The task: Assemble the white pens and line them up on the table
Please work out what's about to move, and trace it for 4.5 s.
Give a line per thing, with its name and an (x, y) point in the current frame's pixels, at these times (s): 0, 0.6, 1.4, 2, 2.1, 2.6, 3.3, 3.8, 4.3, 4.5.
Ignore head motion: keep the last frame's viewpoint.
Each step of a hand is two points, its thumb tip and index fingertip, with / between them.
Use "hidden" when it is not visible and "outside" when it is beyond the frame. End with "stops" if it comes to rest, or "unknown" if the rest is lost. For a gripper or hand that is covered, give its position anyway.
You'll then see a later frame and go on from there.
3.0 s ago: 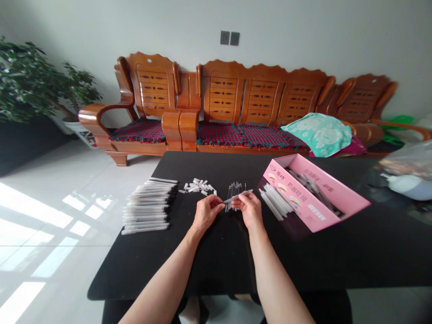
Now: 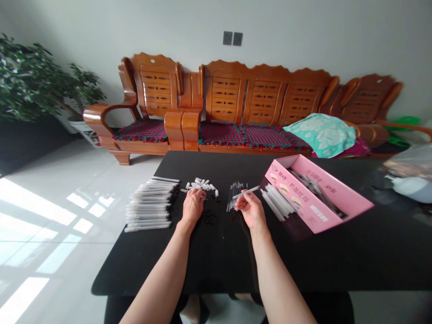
white pen: (246, 193) (241, 196) (238, 199) (238, 198) (238, 198) (240, 198) (241, 198) (234, 194) (157, 188) hidden
left hand: (203, 198)/(207, 196) (219, 202)/(220, 200) (223, 203)/(223, 201) (226, 203)/(226, 206) (226, 203)/(227, 206) (232, 207)/(233, 212) (229, 207)/(229, 215) (223, 200)/(225, 199) (147, 189)/(150, 188) (133, 194)/(137, 193)
right hand: (245, 194)/(243, 191) (240, 196)/(240, 195) (238, 197)/(238, 197) (237, 197)/(237, 197) (238, 197)/(237, 198) (240, 196)/(240, 200) (238, 196)/(239, 200) (242, 192)/(239, 193) stops

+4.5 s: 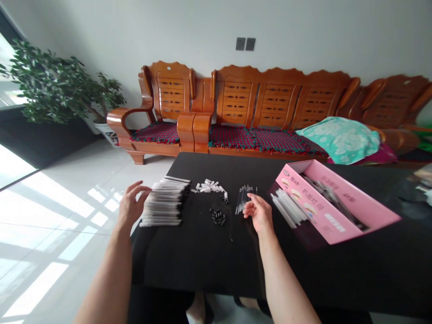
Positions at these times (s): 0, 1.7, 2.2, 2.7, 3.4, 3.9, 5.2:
white pen: hidden hidden hidden (273, 203) (252, 198) hidden (262, 194)
left hand: (148, 191)/(151, 191) (172, 227)/(177, 225) (183, 218)/(186, 215) (217, 201)/(221, 197) (220, 202)/(225, 198) (227, 209)/(225, 208) (218, 199)/(219, 202)
right hand: (253, 196)/(249, 195) (264, 196)/(262, 196) unknown

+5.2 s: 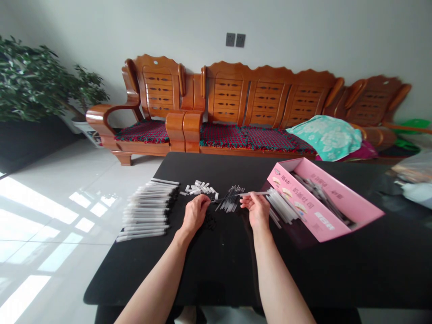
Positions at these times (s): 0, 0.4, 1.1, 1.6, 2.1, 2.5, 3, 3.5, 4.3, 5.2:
white pen: (253, 194) (253, 195) (237, 198) (247, 195) (246, 196) (239, 198) stops
left hand: (209, 202)/(210, 204) (209, 202)/(211, 204) (221, 206)/(221, 204) (212, 201)/(216, 200) (215, 204)/(217, 204) (222, 207)/(219, 204) stops
right hand: (251, 192)/(250, 194) (251, 192)/(251, 194) (234, 199)/(234, 200) (245, 196)/(243, 195) (244, 196)/(241, 195) (235, 199)/(234, 199) stops

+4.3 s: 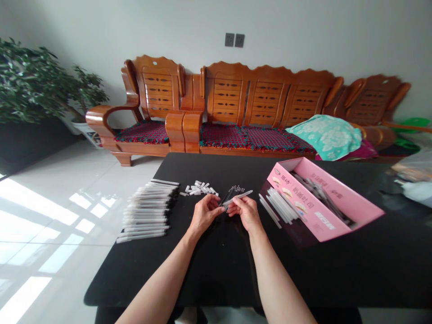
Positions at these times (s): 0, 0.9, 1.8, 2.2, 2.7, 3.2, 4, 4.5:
white pen cap: hidden hidden hidden hidden (208, 190) (207, 194) (217, 202) hidden
left hand: (224, 207)/(221, 203) (224, 206)/(221, 203) (219, 202)/(222, 198) (218, 202)/(221, 198) (210, 195)/(211, 190) (209, 195)/(209, 192) (219, 202)/(218, 201) (223, 205)/(222, 207)
right hand: (234, 198)/(233, 200) (234, 198)/(232, 200) (235, 200)/(235, 187) (235, 200)/(230, 196) (242, 194)/(237, 194) (237, 199)/(233, 198) stops

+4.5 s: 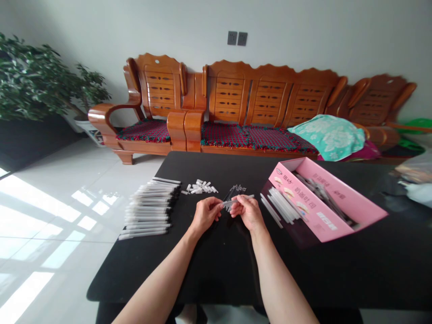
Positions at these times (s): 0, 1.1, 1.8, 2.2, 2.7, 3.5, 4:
white pen: (236, 201) (167, 194) hidden hidden hidden hidden hidden
white pen: hidden hidden hidden (263, 203) (247, 201) (258, 194) (256, 194)
left hand: (224, 204)/(224, 206) (153, 193)/(155, 193) (131, 200)/(134, 198) (175, 193)/(178, 191) (221, 204)/(222, 204) (215, 201)/(216, 203) (219, 203)/(219, 206)
right hand: (238, 196)/(233, 199) (247, 192)/(241, 191) unknown

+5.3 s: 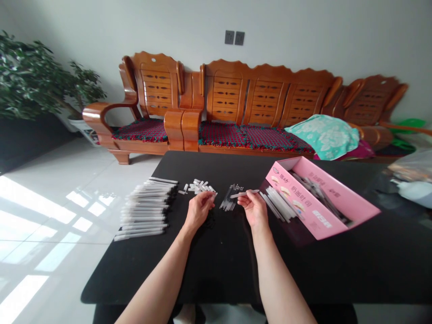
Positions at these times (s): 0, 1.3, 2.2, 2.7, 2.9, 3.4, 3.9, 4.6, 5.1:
left hand: (214, 197)/(215, 195) (218, 201)/(219, 201) (211, 203)/(214, 204) (218, 199)/(219, 197) (218, 199)/(217, 200) (222, 201)/(220, 203) stops
right hand: (248, 192)/(248, 192) (242, 193)/(243, 193) (243, 193)/(244, 193) (242, 193)/(243, 193) stops

